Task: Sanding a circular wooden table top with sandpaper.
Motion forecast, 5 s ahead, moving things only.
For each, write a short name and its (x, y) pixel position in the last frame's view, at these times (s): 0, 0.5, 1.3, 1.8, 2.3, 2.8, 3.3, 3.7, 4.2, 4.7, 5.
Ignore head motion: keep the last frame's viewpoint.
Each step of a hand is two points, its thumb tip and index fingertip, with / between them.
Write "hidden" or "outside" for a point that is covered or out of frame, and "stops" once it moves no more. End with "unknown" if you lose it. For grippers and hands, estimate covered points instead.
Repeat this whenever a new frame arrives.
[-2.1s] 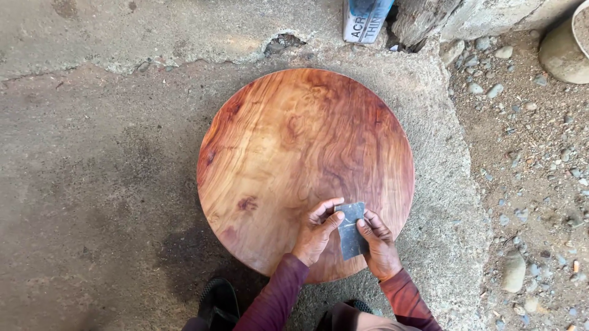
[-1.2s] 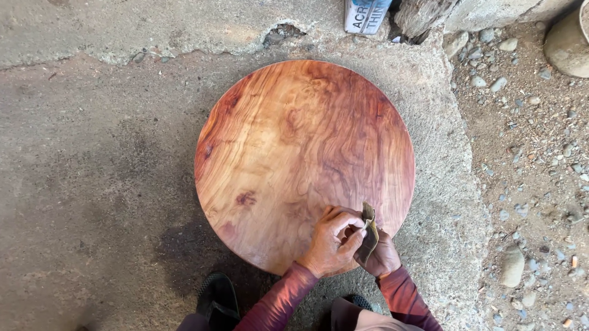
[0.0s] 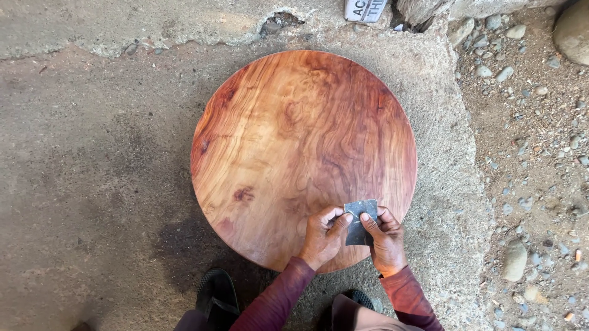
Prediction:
folded gray sandpaper: (360, 222) (347, 225) (342, 225) (355, 225) (351, 223) (313, 205) (284, 159) (315, 78) (328, 53) (338, 54) (309, 115)
left hand: (348, 216)/(348, 218) (336, 207)/(341, 215) (340, 212)/(346, 216) (352, 226)/(350, 223) (350, 230)/(348, 220) (320, 234)/(314, 207) (288, 175)/(287, 153) (320, 92)/(318, 73) (331, 67)/(329, 52) (338, 66)/(335, 52) (317, 123)/(316, 106)
right hand: (365, 217)/(365, 211) (357, 221)/(355, 215) (358, 219)/(355, 216) (365, 217)/(352, 223) (362, 220)/(349, 220) (348, 212)/(341, 209) (380, 143)/(409, 126) stops

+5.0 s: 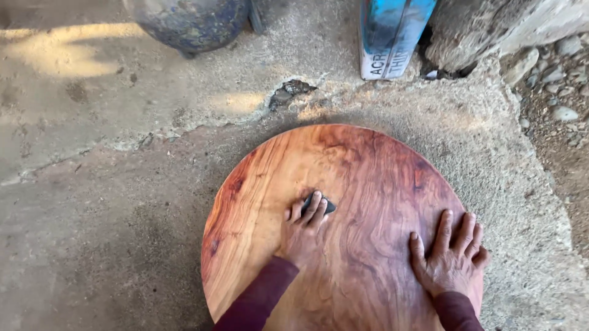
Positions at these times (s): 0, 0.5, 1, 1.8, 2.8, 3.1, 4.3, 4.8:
folded gray sandpaper: (318, 204) (336, 208) (364, 177) (283, 294) (313, 143) (284, 203) (213, 257) (215, 227)
left hand: (328, 213)/(325, 195) (341, 212)/(339, 193) (366, 174)/(363, 158) (283, 315)/(288, 289) (311, 161)/(311, 140) (288, 207)/(288, 188) (218, 262)/(215, 242) (229, 238)/(222, 214)
right hand: (414, 235)/(450, 212) (411, 236)/(447, 211) (413, 236)/(448, 211) (400, 224)/(434, 201) (401, 213)/(443, 195) (400, 214)/(439, 196) (408, 220)/(446, 205) (404, 218)/(443, 205)

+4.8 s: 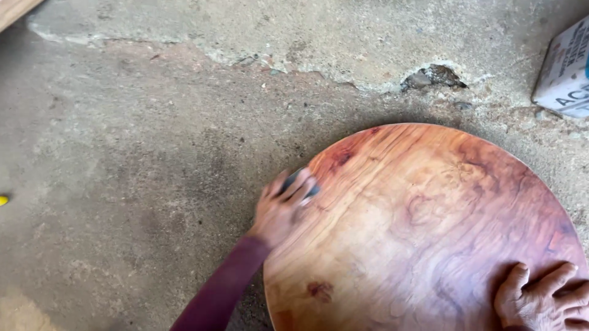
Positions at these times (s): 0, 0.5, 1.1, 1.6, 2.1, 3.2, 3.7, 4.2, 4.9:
folded gray sandpaper: (302, 185) (337, 143) (346, 138) (350, 129) (479, 126) (296, 224) (283, 252) (294, 256) (305, 183)
left hand: (309, 201)/(318, 176) (346, 164)/(350, 137) (353, 148)/(359, 134) (359, 140)/(367, 124) (476, 145)/(484, 142) (299, 236)/(305, 216) (296, 268)/(290, 246) (301, 271)/(296, 244) (302, 208)/(296, 179)
right hand: (521, 264)/(577, 271) (520, 258)/(577, 258) (521, 262)/(579, 263) (521, 262)/(580, 263) (524, 260)/(584, 261) (511, 276)/(568, 274) (448, 317)/(496, 314) (373, 246)/(407, 221) (372, 205)/(402, 176)

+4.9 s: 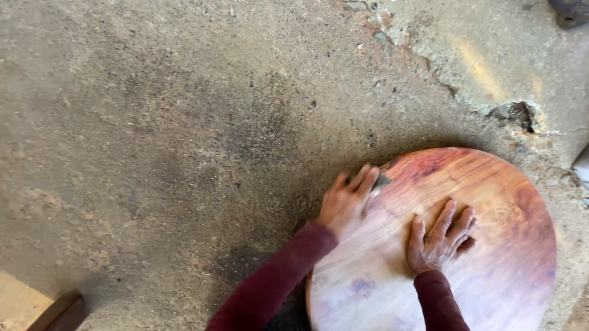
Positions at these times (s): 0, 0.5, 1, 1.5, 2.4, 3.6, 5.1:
folded gray sandpaper: (375, 180) (366, 178) (364, 186) (389, 170) (350, 264) (345, 314) (348, 319)
left hand: (358, 202)/(368, 174) (358, 193)/(368, 180) (352, 205)/(360, 181) (373, 194)/(377, 171) (352, 283)/(369, 261) (340, 327)/(347, 308) (342, 283)/(353, 288)
right hand: (415, 217)/(453, 202) (415, 219)/(451, 204) (417, 217)/(452, 201) (424, 211)/(462, 196) outside/(382, 326) outside/(381, 325) outside/(393, 318)

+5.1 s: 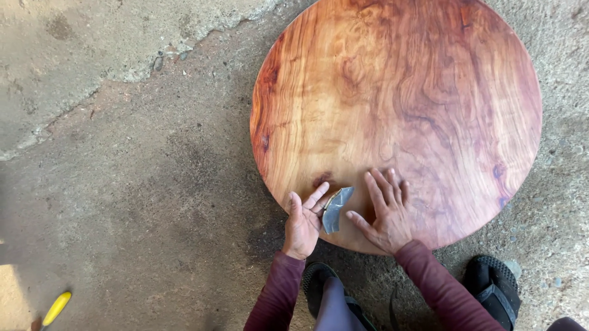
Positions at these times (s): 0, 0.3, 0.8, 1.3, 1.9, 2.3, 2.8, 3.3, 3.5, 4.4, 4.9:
folded gray sandpaper: (335, 208) (342, 210) (343, 184) (304, 194) (326, 143) (313, 152) (296, 169) (290, 174) (284, 104) (280, 124) (271, 125)
left hand: (289, 194)/(328, 185) (275, 193)/(325, 180) (279, 203)/(317, 179) (313, 194)/(296, 173) (324, 163)/(320, 134) (314, 159)/(305, 133) (296, 171)/(286, 152) (287, 172)/(276, 153) (284, 123)/(269, 101) (278, 130)/(264, 107) (265, 126)/(256, 105)
right hand: (349, 215)/(367, 174) (349, 204)/(351, 195) (369, 187)/(363, 183) (353, 195)/(366, 162) (367, 189)/(379, 154) (400, 168)/(424, 138) (402, 169)/(426, 140) (401, 170)/(429, 139) (403, 168)/(430, 136) (400, 163)/(426, 131) (397, 160)/(421, 127)

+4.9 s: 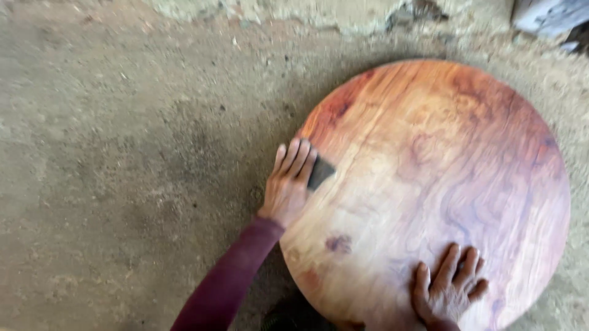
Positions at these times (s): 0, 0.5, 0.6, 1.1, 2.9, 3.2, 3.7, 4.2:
folded gray sandpaper: (318, 171) (322, 232) (337, 209) (324, 293) (516, 121) outside outside outside
left hand: (310, 166)/(316, 143) (317, 217)/(329, 195) (330, 208)/(337, 183) (330, 296)/(321, 266) (530, 120)/(507, 105) outside outside outside
right hand: (421, 266)/(459, 248) (422, 272)/(462, 253) (423, 272)/(463, 253) (422, 274)/(460, 255) (479, 201)/(480, 179) outside outside outside

